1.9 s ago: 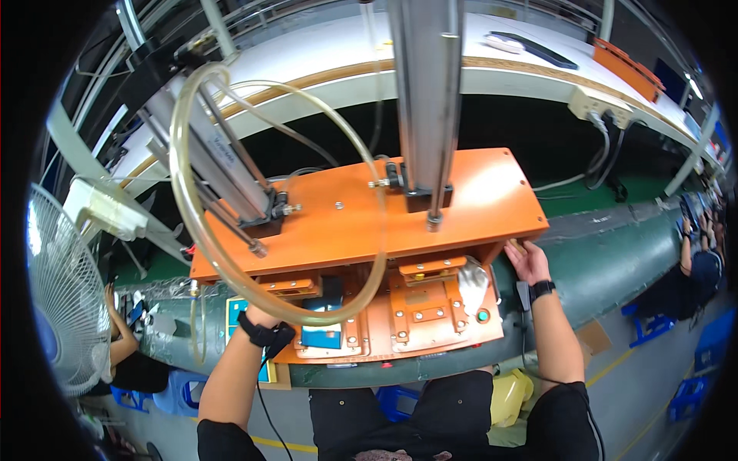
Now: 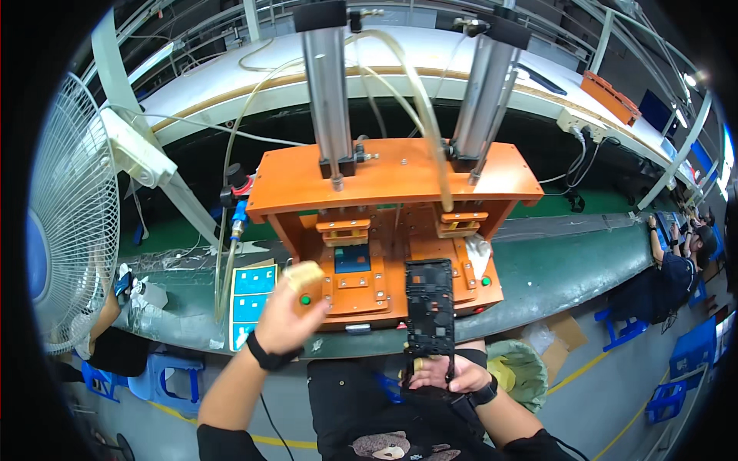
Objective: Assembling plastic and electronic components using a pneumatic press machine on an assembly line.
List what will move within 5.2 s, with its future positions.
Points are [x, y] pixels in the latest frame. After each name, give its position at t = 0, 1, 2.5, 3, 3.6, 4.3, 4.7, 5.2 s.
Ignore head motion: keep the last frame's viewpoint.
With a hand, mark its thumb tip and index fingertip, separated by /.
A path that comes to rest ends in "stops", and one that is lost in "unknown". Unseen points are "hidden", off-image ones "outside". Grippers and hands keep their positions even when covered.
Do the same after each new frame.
black plastic phone frame: [429, 320] [351, 275] [353, 280] [353, 280] [353, 280] [508, 313] [521, 235] hidden
blue adhesive film: [352, 257] hidden hidden hidden hidden hidden [516, 228] hidden
blue adhesive film: [243, 335] [243, 335] [243, 335] [244, 334] [213, 365] [364, 298] [348, 275] [337, 279]
left hand: [329, 313]/[322, 276] [335, 306]/[347, 265] [284, 353]/[269, 333] [266, 346]/[262, 344] [207, 371]/[208, 367] [323, 282]/[322, 275] [317, 249]/[317, 240] [305, 243]/[306, 227]
right hand: [454, 388]/[412, 356] [410, 370]/[391, 345] [319, 377]/[307, 357] [295, 370]/[287, 358] [332, 341]/[326, 320] [570, 304]/[565, 295] [546, 262]/[541, 259] [494, 202]/[489, 202]

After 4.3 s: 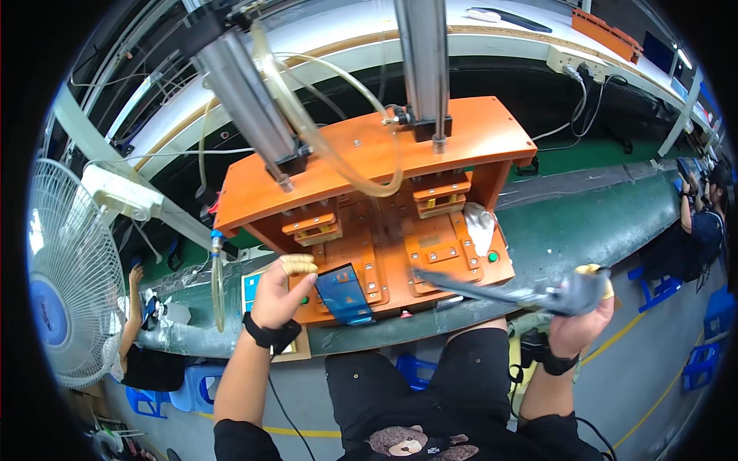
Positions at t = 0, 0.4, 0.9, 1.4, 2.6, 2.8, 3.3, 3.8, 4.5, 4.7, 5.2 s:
black plastic phone frame: [513, 294] [532, 197] hidden hidden hidden hidden hidden hidden hidden hidden hidden
black plastic phone frame: hidden hidden hidden hidden [560, 238] [546, 270] [380, 317] [333, 270] stops
blue adhesive film: [344, 295] [338, 268] [331, 273] [337, 256] [342, 249] [336, 252] [332, 253] hidden hidden hidden hidden
left hand: [311, 280]/[310, 273] [309, 245]/[308, 236] [299, 241]/[298, 224] [304, 229]/[301, 213] [330, 251]/[328, 228] [323, 265]/[312, 236] [373, 387]/[374, 345] [327, 300]/[328, 261] [319, 325]/[300, 296] [310, 329]/[295, 301] [294, 323]/[280, 307]
right hand: [586, 281]/[579, 270] [564, 225]/[558, 222] [498, 164]/[494, 165] [500, 165]/[496, 163] [580, 272]/[569, 259] [561, 325]/[548, 297] [417, 367]/[378, 338] [420, 345]/[399, 329] [432, 358]/[421, 343] [408, 365]/[397, 353] [308, 367]/[301, 359]

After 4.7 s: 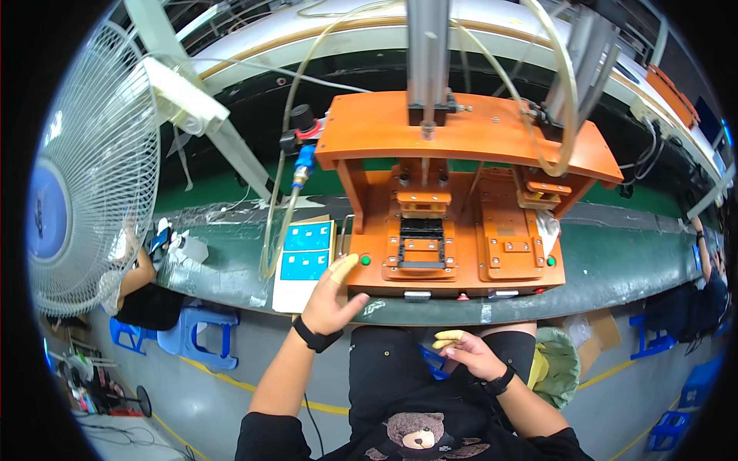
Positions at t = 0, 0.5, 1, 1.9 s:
black plastic phone frame: [422, 243] [422, 243] [422, 243] [438, 234]
blue adhesive film: [304, 266] [300, 265] [325, 277] [396, 308]
left hand: [362, 295]/[354, 262] [334, 286]/[323, 265] [265, 245]/[266, 247] [361, 276]/[361, 271]
right hand: [448, 351]/[438, 338] [344, 335]/[336, 326] [330, 333]/[323, 308] [474, 266]/[473, 248]

